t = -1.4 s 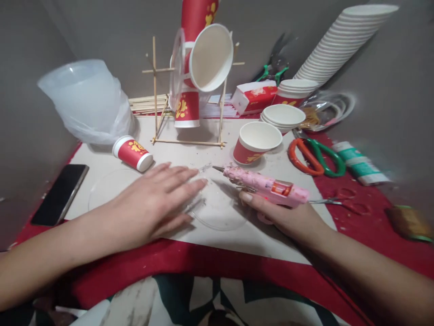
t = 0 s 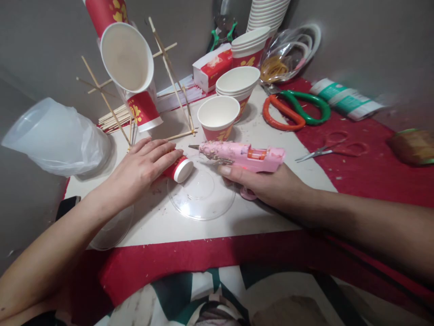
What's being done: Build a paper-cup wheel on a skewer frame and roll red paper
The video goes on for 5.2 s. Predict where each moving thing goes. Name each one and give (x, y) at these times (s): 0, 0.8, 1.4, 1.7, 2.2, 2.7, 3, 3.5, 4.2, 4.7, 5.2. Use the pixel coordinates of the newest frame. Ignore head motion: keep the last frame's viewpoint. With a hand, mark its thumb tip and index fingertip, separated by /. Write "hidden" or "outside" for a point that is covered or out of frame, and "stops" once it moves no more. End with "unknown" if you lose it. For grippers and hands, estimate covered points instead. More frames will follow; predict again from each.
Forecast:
pink hot glue gun: (241, 156) (218, 172) (210, 173) (209, 173) (208, 174) (216, 180) (212, 177) (211, 176) (215, 179) (220, 167) (225, 161)
red paper cup: (175, 167) (140, 176) (129, 174) (129, 174) (129, 174) (129, 174) (129, 174) (129, 174) (129, 174) (129, 174) (133, 169)
left hand: (169, 172)/(181, 154) (136, 186)/(141, 164) (162, 212)/(174, 197) (191, 231)/(193, 206) (190, 231)/(192, 206) (190, 232)/(193, 205) (191, 232)/(193, 205) (191, 233)/(193, 205) (191, 232)/(193, 205) (169, 227)/(179, 204) (134, 177)/(139, 157)
right hand: (214, 168)/(203, 156) (200, 186)/(189, 173) (196, 186)/(190, 175) (195, 184)/(187, 173) (195, 185)/(187, 174) (202, 193)/(196, 182) (199, 189)/(193, 178) (199, 188)/(191, 178) (200, 191)/(194, 181) (200, 182)/(189, 167) (203, 174)/(190, 160)

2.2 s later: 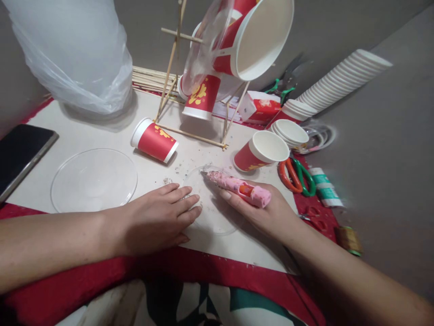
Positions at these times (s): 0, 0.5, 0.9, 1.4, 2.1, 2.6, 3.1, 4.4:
pink hot glue gun: (239, 188) (245, 198) (241, 194) (241, 192) (243, 196) (264, 190) (274, 187) (285, 185)
red paper cup: (155, 141) (155, 141) (155, 141) (155, 141) (155, 141) (155, 141) (158, 139) (208, 162)
left hand: (187, 234)/(201, 210) (186, 236)/(201, 210) (187, 236)/(201, 210) (187, 237)/(201, 210) (187, 236)/(201, 210) (181, 224)/(204, 205) (156, 148)/(172, 131) (203, 166)/(223, 160)
right hand: (221, 193)/(210, 177) (224, 204)/(214, 189) (222, 198)/(211, 184) (222, 197)/(210, 182) (222, 201)/(212, 187) (235, 193)/(224, 173) (248, 188)/(238, 167) (258, 180)/(249, 160)

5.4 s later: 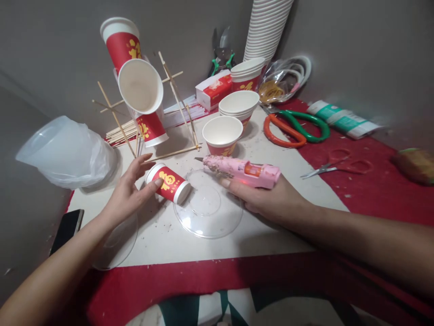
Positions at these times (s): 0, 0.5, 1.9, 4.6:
pink hot glue gun: (243, 170) (241, 171) (242, 172) (315, 208)
red paper cup: (168, 184) (176, 180) (161, 174) (120, 180)
left hand: (159, 181)/(153, 157) (181, 171)/(176, 157) (160, 166)/(154, 146) (125, 186)/(119, 193)
right hand: (214, 181)/(204, 162) (216, 181)/(203, 164) (215, 182)/(204, 165) (283, 223)/(297, 207)

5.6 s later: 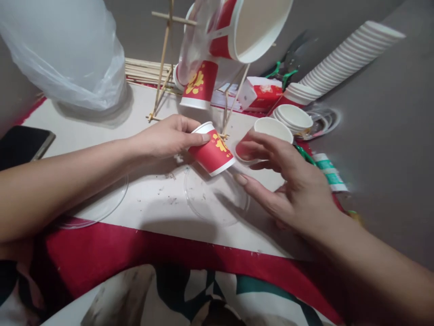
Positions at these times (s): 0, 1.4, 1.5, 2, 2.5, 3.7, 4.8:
red paper cup: (212, 149) (209, 152) (209, 152) (215, 147) (255, 185) (259, 200) hidden
clear round plastic lid: (217, 193) (217, 193) (217, 193) (217, 193) (217, 193) (208, 251) hidden
left hand: (218, 140)/(213, 151) (207, 140)/(205, 145) (207, 138)/(204, 143) (205, 124)/(205, 126) (186, 163)/(186, 168) (179, 205)/(163, 194) (227, 201)/(212, 187)
right hand: (235, 176)/(239, 133) (217, 179)/(210, 145) (217, 180)/(213, 141) (213, 169)/(220, 129) (271, 212)/(268, 171) (288, 257)/(281, 192) (260, 189)/(231, 189)

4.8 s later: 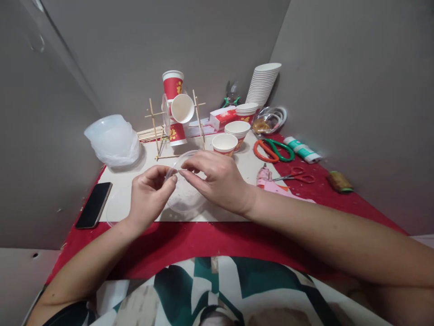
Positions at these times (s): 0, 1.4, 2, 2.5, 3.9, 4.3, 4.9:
pink hot glue gun: (271, 184) (277, 190) (324, 164) (242, 149) (265, 151) (277, 156) (323, 130)
red paper cup: hidden (217, 184) (219, 184) (205, 168) (215, 171) (225, 185) (260, 167)
clear round plastic lid: (190, 179) (182, 200) (192, 198) (192, 198) (192, 198) (192, 198) (186, 214)
left hand: (177, 177)/(176, 176) (172, 184)/(167, 174) (218, 182)/(210, 186) (203, 158)/(194, 165) (229, 170)/(208, 136) (228, 169)/(219, 150) (196, 245)/(196, 209)
right hand: (181, 169)/(181, 174) (282, 198)/(280, 186) (282, 173)/(290, 184) (218, 173)/(223, 158) (234, 165)/(229, 157) (236, 171)/(237, 170) (271, 155)/(288, 158)

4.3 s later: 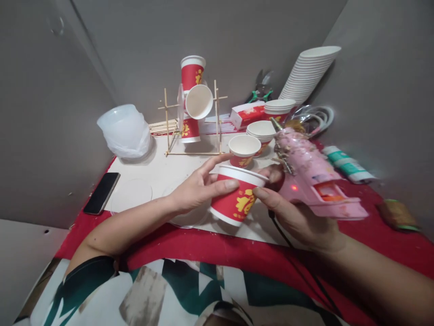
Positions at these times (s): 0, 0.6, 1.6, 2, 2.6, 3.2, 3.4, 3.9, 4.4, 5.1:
pink hot glue gun: (311, 174) (396, 147) (390, 174) (382, 171) (372, 168) (319, 190) (320, 186) (281, 204) (278, 209) (264, 213)
red paper cup: (235, 195) (283, 180) (302, 175) (286, 182) (269, 189) (240, 202) (225, 192) (195, 170) (194, 164) (194, 170)
clear round plastic lid: (186, 216) (187, 218) (204, 209) stops
left hand: (240, 183)/(234, 154) (194, 251)/(199, 212) (192, 195)/(193, 187) (189, 194)/(188, 183) (215, 234)/(217, 202) (248, 212)/(235, 162) (225, 191)/(218, 159) (185, 166)/(189, 165) (179, 161)/(187, 164) (178, 164)/(182, 162)
right hand: (251, 184)/(253, 182) (303, 171)/(327, 178) (309, 170)/(348, 170) unknown

